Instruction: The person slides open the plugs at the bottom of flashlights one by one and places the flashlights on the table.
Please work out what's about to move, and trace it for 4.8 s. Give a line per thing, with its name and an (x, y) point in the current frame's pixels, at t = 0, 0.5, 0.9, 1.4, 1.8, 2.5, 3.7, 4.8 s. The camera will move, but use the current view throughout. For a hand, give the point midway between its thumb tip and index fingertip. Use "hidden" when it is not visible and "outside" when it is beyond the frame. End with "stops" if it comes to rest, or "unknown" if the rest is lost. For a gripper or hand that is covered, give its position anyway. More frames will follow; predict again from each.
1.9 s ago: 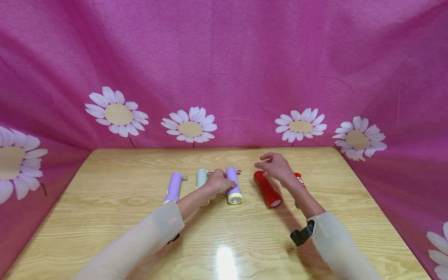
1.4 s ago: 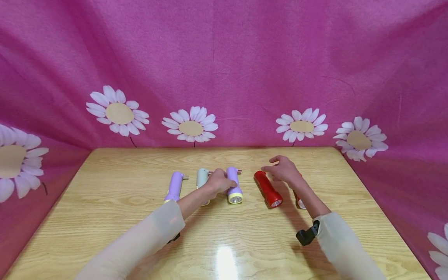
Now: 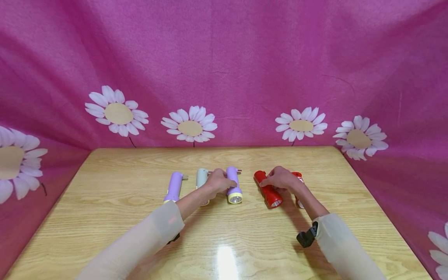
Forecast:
plain red flashlight: (268, 189) (267, 188) (264, 185) (258, 181) (254, 178) (253, 177) (250, 175) (250, 172)
left hand: (236, 181) (236, 180) (231, 168) (239, 163) (244, 161) (249, 161) (250, 159) (247, 152)
right hand: (266, 182) (265, 181) (262, 178) (256, 173) (253, 171) (251, 169) (250, 167) (251, 165)

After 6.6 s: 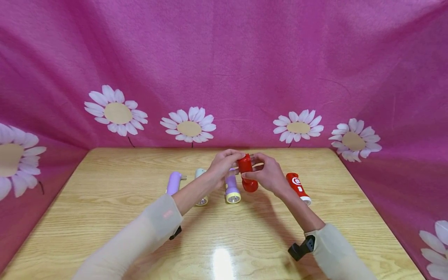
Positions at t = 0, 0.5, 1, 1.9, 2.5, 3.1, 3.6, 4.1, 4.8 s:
plain red flashlight: (248, 172) (247, 173) (247, 173) (253, 174) (256, 176) (258, 176) (258, 179) (260, 181) (260, 182)
left hand: (246, 154) (246, 152) (248, 159) (254, 160) (257, 164) (258, 165) (258, 168) (261, 172) (260, 172)
right hand: (247, 167) (246, 166) (247, 165) (254, 166) (257, 167) (259, 168) (261, 170) (262, 172) (263, 173)

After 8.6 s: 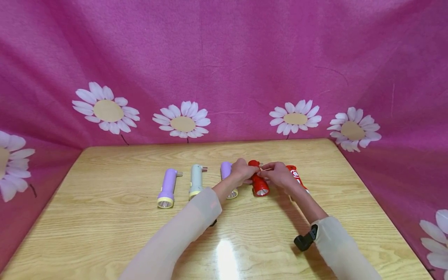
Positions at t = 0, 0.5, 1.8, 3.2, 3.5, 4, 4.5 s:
right hand: (260, 170) (269, 162) (293, 160) (292, 177) (291, 177) (290, 174) (291, 172)

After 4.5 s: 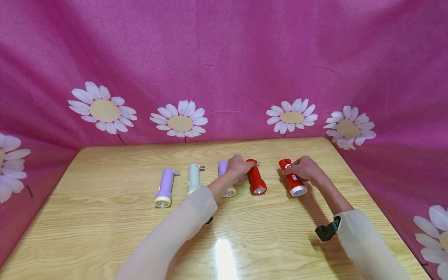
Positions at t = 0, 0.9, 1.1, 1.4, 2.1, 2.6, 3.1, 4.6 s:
red flashlight with white logo and rim: (292, 177) (287, 169) (285, 168) (283, 165) (280, 166) stops
left hand: (252, 165) (251, 148) (255, 148) (264, 150) (275, 152) (274, 150) (276, 148) (272, 145)
right hand: (288, 170) (283, 162) (282, 160) (280, 157) (277, 156) stops

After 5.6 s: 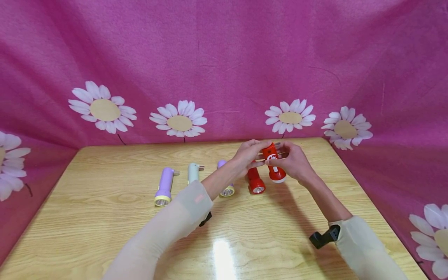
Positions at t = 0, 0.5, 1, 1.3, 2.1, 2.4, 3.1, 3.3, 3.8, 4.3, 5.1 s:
red flashlight with white logo and rim: (275, 163) (275, 163) (277, 164) (277, 164) (282, 165) (282, 165) (285, 167) (285, 167) (286, 169) (286, 172) (285, 174)
left hand: (270, 144) (272, 148) (274, 148) (275, 149) (278, 154) (278, 154) (282, 161) (282, 161) (283, 163) (283, 167) (282, 170)
right hand: (271, 155) (272, 155) (274, 155) (275, 155) (282, 156) (282, 156) (285, 156) (285, 157) (285, 159) (286, 162) (284, 164)

